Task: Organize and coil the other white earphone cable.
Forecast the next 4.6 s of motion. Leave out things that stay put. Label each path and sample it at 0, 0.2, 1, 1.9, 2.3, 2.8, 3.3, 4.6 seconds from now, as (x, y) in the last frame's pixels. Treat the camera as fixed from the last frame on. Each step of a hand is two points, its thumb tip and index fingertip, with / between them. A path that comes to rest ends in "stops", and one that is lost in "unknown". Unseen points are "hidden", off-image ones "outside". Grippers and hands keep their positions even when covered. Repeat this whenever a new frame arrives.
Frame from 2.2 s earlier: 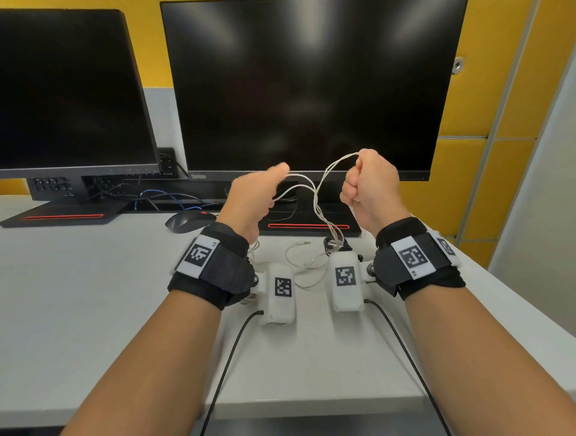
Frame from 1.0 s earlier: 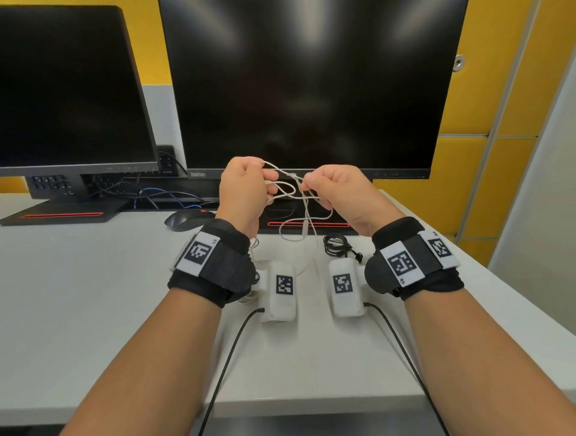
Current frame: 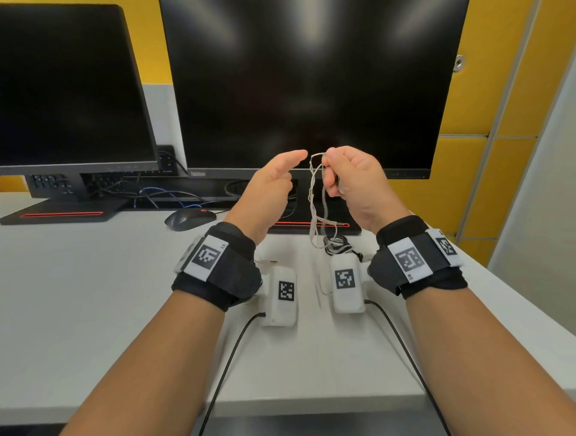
white earphone cable: (315, 198) (304, 193) (308, 184) (332, 171) (321, 177) (303, 190) (311, 211) (341, 161)
left hand: (289, 180)/(309, 149) (305, 181)/(320, 163) (291, 183)/(294, 190) (300, 183)/(305, 172) (322, 194)/(331, 204) (298, 163)/(304, 175) (315, 189)/(328, 201) (295, 168)/(306, 172)
right hand: (328, 151)/(317, 165) (325, 153)/(314, 167) (344, 139)/(333, 150) (351, 133)/(334, 141) (328, 140)/(326, 148) (308, 176)/(300, 190) (313, 170)/(307, 182) (352, 133)/(341, 144)

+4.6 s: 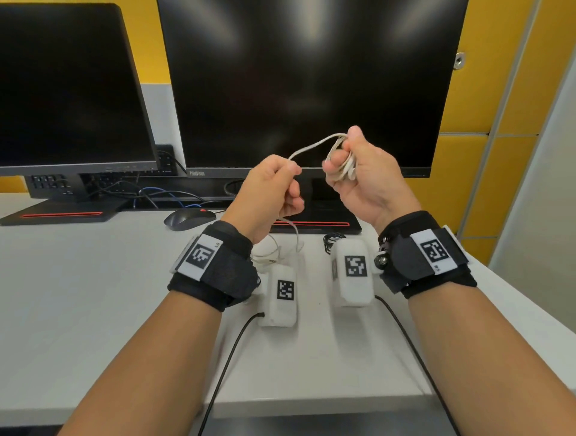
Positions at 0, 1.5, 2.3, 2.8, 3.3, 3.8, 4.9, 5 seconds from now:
white earphone cable: (340, 159) (363, 143) (309, 180) (317, 155) (334, 151) (333, 154) (303, 192) (308, 181)
left hand: (294, 167)/(305, 171) (297, 193)/(307, 200) (286, 149)/(298, 163) (324, 170)/(336, 190) (320, 173)/(332, 198) (301, 174)/(313, 189) (284, 151)/(290, 166) (287, 153)/(297, 167)
right hand: (351, 132)/(340, 143) (384, 113)/(366, 118) (311, 151)/(310, 179) (322, 148)/(313, 174) (337, 131)/(316, 139) (338, 128)/(320, 139) (301, 175)/(295, 183) (309, 165)/(300, 171)

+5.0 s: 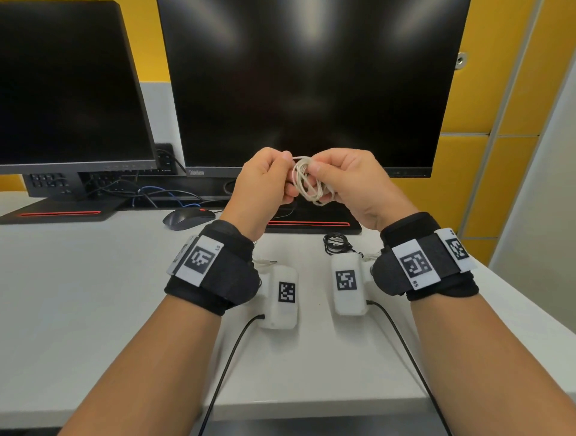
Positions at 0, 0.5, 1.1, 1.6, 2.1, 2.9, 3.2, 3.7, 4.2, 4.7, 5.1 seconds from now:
white earphone cable: (309, 181) (314, 175) (306, 183) (307, 179) (312, 178) (311, 182) (316, 179) (311, 180) (319, 189) (327, 254) (322, 263)
left hand: (287, 152)/(297, 166) (287, 157)/(280, 152) (304, 168)/(311, 175) (312, 176)/(321, 185) (305, 193)/(295, 175) (303, 171)/(307, 172) (312, 174)/(316, 169) (308, 175)/(309, 173) (312, 190)/(313, 181) (325, 255)/(322, 250) (325, 263)/(314, 253)
right hand: (310, 164)/(300, 171) (320, 159)/(314, 162) (309, 166)/(302, 169) (312, 161)/(306, 164) (321, 160)/(313, 158) (313, 170)/(304, 166) (317, 165)/(308, 160) (315, 165)/(324, 160) (326, 189)/(322, 181) (333, 254)/(333, 253) (329, 258)/(333, 258)

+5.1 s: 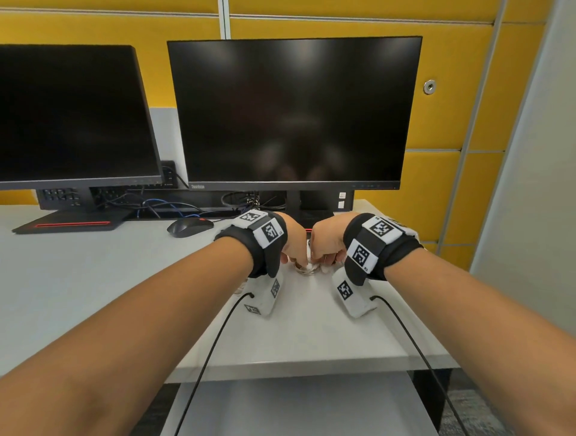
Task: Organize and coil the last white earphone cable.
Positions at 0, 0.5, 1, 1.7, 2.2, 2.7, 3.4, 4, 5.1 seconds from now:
tangled white earphone bundle: hidden (241, 282) (253, 250) (257, 179) (262, 174) (255, 180) (261, 182) (264, 169) (256, 181)
left hand: (307, 261)/(299, 254) (249, 283)/(251, 273) (268, 224)/(269, 220) (256, 165)/(253, 165) (242, 163)/(247, 153) (253, 171)/(248, 174) (257, 182)/(254, 177) (240, 177)/(238, 168) (245, 177)/(243, 170)
right hand: (311, 257)/(315, 258) (293, 253)/(297, 255) (254, 266)/(262, 250) (273, 171)/(266, 176) (273, 169)/(260, 171) (266, 174)/(256, 177) (267, 171)/(269, 173) (284, 169)/(280, 167) (282, 176)/(266, 184)

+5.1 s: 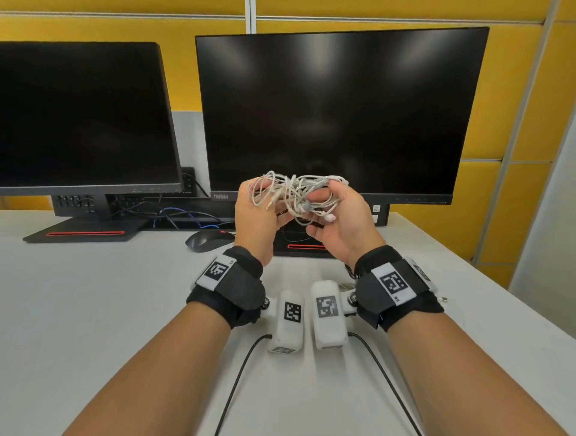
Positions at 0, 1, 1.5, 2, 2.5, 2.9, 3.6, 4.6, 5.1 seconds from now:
tangled white earphone bundle: (297, 193) (280, 183) (292, 178) (307, 183) (305, 189) (317, 189) (302, 188) (303, 187) (275, 182)
left hand: (279, 188)/(277, 179) (237, 175)/(251, 169) (245, 166)/(276, 176) (289, 184)/(297, 183) (277, 189)/(281, 185) (257, 191)/(265, 187) (275, 192)/(272, 180) (282, 192)/(259, 165) (261, 183)/(267, 182)
right hand: (322, 188)/(305, 197) (320, 177)/(313, 192) (303, 189)/(298, 187) (305, 174)/(289, 179) (303, 185)/(294, 181) (318, 186)/(306, 188) (314, 183)/(306, 183) (355, 167)/(303, 170) (327, 175)/(305, 173)

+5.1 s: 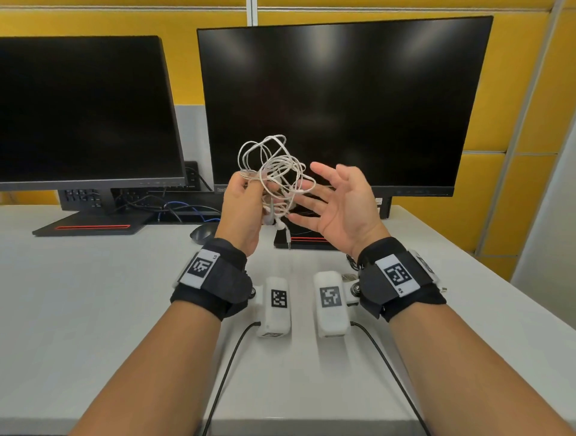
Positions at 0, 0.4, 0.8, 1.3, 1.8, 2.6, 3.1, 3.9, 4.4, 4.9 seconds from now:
tangled white earphone bundle: (277, 175) (280, 176) (286, 185) (293, 186) (278, 201) (302, 211) (298, 207) (293, 213) (305, 226) (302, 220)
left hand: (264, 176)/(270, 175) (268, 163)/(274, 167) (252, 171)/(262, 187) (221, 160)/(265, 171) (253, 157)/(262, 152) (270, 191)/(261, 165) (273, 193)/(276, 181) (234, 193)/(231, 164) (295, 184)/(295, 176) (275, 183)/(281, 186)
right hand: (328, 168)/(307, 166) (292, 188)/(286, 200) (326, 166)/(325, 182) (347, 156)/(327, 156) (312, 197)/(303, 191) (317, 177)/(306, 180) (311, 174)/(309, 158) (321, 188)/(324, 166) (310, 181)/(312, 170) (324, 168)/(320, 175)

